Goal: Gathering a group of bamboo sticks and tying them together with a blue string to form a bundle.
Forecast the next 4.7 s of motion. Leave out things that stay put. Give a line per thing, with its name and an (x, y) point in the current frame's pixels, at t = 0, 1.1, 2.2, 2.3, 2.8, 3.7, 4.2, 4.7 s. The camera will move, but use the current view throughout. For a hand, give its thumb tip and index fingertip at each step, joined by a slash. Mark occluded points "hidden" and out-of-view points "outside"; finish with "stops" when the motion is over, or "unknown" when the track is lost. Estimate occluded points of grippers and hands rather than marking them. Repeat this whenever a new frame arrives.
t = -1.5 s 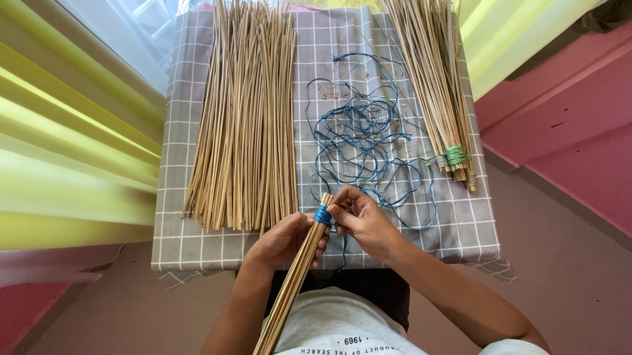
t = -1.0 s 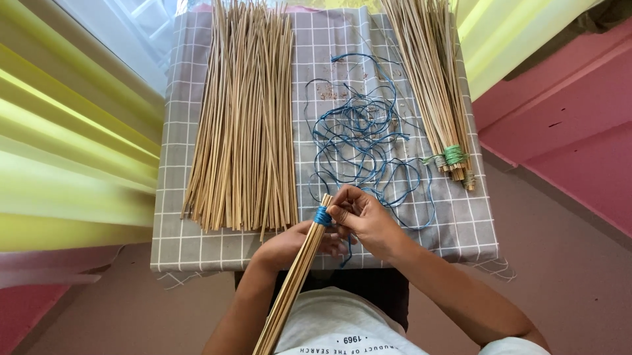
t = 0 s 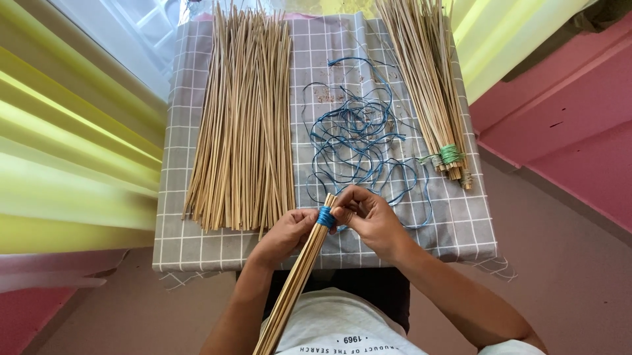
blue tying string: (326, 217) (329, 220) (320, 215) (319, 214) (311, 211) (321, 214) stops
left hand: (324, 208)/(319, 228) (326, 214)/(311, 241) (315, 213)/(283, 233) (313, 211)/(283, 231) (307, 184)/(281, 214) (343, 251)/(334, 259) (340, 248)/(326, 245) (328, 239)/(314, 241)
right hand: (332, 208)/(332, 211) (334, 217)/(334, 219) (332, 206)/(330, 208) (328, 203)/(328, 207) stops

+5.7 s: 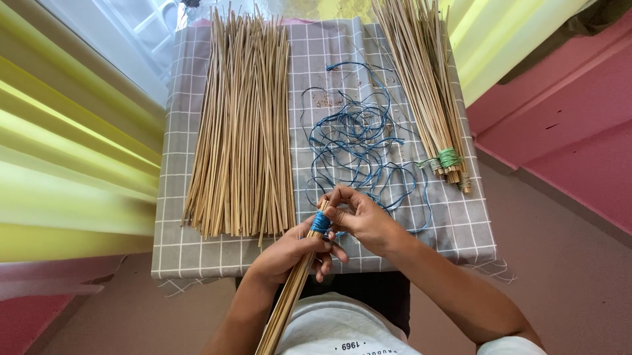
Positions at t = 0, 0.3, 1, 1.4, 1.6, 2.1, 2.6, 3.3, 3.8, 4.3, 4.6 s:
bundle of bamboo sticks: (294, 282) (294, 282) (294, 284) (294, 283) (297, 282) (296, 285) (300, 279) (297, 283) (298, 281) (295, 278) (291, 269)
left hand: (330, 247)/(337, 220) (329, 243)/(339, 222) (318, 227)/(334, 240) (319, 241)/(329, 244) (318, 243)/(323, 253) (331, 222)/(331, 232) (337, 234)/(328, 240) (313, 222)/(311, 221) (321, 219)/(313, 228) (314, 217)/(305, 224) (306, 211)/(299, 219)
right hand: (325, 206)/(332, 212) (326, 207)/(334, 213) (324, 211)/(333, 217) (328, 211)/(336, 217) (329, 214)/(336, 218) (329, 214)/(334, 218) (334, 216)/(339, 216) (333, 212)/(336, 214) (330, 212)/(333, 213) (333, 215)/(335, 214) (345, 215)/(338, 220)

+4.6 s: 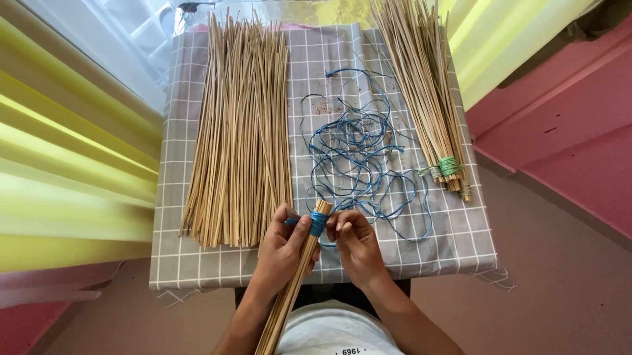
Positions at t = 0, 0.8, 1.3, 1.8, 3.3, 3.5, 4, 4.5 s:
left hand: (308, 222)/(300, 230) (306, 217)/(297, 226) (309, 214)/(301, 225) (304, 217)/(305, 225) (316, 218)/(312, 213) (301, 220)/(307, 208) (311, 227)/(310, 223) (316, 230)/(305, 232)
right hand: (347, 226)/(340, 230) (341, 216)/(334, 215) (327, 228)/(324, 230) (314, 226)/(313, 227) (321, 217)/(322, 223) stops

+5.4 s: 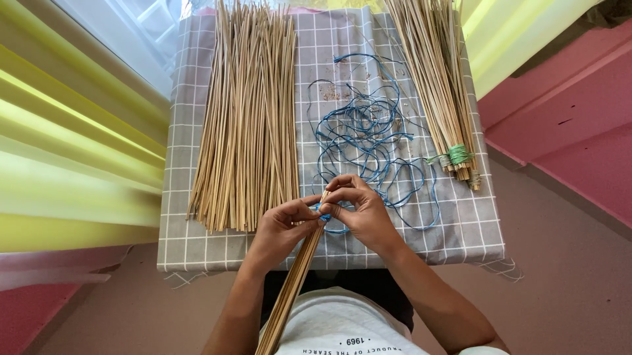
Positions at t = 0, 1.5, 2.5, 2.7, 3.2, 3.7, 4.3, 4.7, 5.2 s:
bundle of bamboo sticks: (296, 277) (292, 279) (281, 247) (286, 246) (288, 242) (305, 244) (308, 246) (311, 263) (309, 295)
blue tying string: (323, 212) (320, 210) (312, 153) (315, 158) (318, 155) (346, 154) (351, 160) (371, 185) (374, 236)
left hand: (323, 224)/(316, 223) (320, 222)/(308, 221) (305, 154)/(299, 157) (306, 157)/(302, 161) (311, 157)/(305, 158) (345, 171)/(338, 168) (353, 175)/(349, 171) (372, 199)/(368, 197) (357, 249)/(368, 252)
right hand: (322, 207)/(320, 205) (345, 198)/(339, 194) (331, 156)/(328, 148) (332, 163)/(330, 155) (345, 158)/(342, 151) (350, 163)/(347, 156) (365, 171)/(360, 164) (390, 148)/(362, 169) (357, 212)/(364, 235)

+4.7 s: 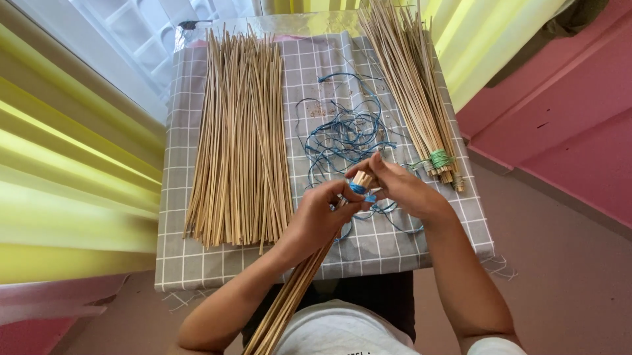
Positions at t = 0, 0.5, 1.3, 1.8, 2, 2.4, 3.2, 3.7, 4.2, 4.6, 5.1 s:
bundle of bamboo sticks: (307, 268) (307, 302) (329, 305) (328, 307) (329, 306) (325, 304) (329, 299) (309, 288) (308, 278) stops
blue tying string: (358, 190) (366, 240) (366, 238) (366, 239) (369, 239) (363, 231) (367, 242) (353, 215) (343, 203) stops
left hand: (360, 203)/(357, 201) (351, 254)/(361, 256) (374, 257)/(371, 258) (381, 255)/(381, 253) (379, 252)/(380, 253) (378, 246)/(374, 240) (376, 241)/(370, 232) (359, 206)/(350, 201) (348, 194)/(340, 190) (348, 192)/(340, 190) (341, 190)/(339, 184)
right hand: (373, 155)/(350, 177) (348, 217)/(356, 240) (347, 209)/(350, 222) (344, 219)/(349, 229) (340, 219)/(347, 228) (347, 207)/(343, 210) (336, 218)/(332, 217) (316, 174)/(316, 172) (339, 146)/(325, 148) (357, 187)/(331, 184) (349, 191)/(341, 187)

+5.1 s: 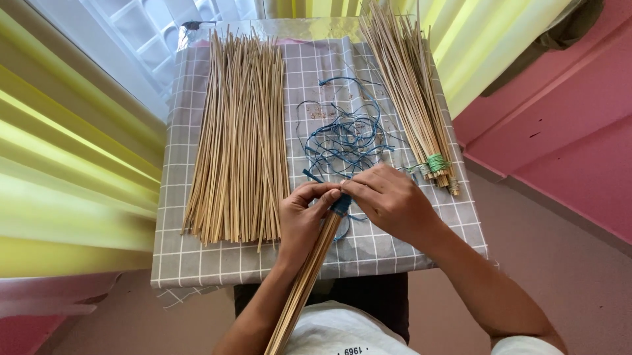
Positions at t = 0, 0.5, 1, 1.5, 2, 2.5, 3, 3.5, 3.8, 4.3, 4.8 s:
bundle of bamboo sticks: (307, 273) (309, 276) (307, 274) (310, 277) (312, 280) (313, 281) (314, 284) stops
blue tying string: (342, 204) (341, 206) (338, 203) (342, 207) (345, 209) (345, 212) (351, 213) (351, 216) (347, 216) (352, 220) (351, 220)
left hand: (340, 190)/(339, 184) (339, 222)/(340, 184) (333, 211)/(334, 180) (329, 201)/(337, 185) (336, 201)/(339, 203) (334, 202)/(342, 205) (336, 207)/(343, 207) (338, 208)/(342, 209) stops
right hand: (349, 191)/(341, 187) (350, 193)/(345, 189) (345, 207)/(342, 202) (350, 211)/(347, 206) (355, 210)/(347, 207) (349, 211)/(338, 208) (345, 192)/(338, 192) (346, 201)/(343, 192) (341, 209)/(337, 198) (347, 207)/(345, 203) (346, 210)/(342, 205)

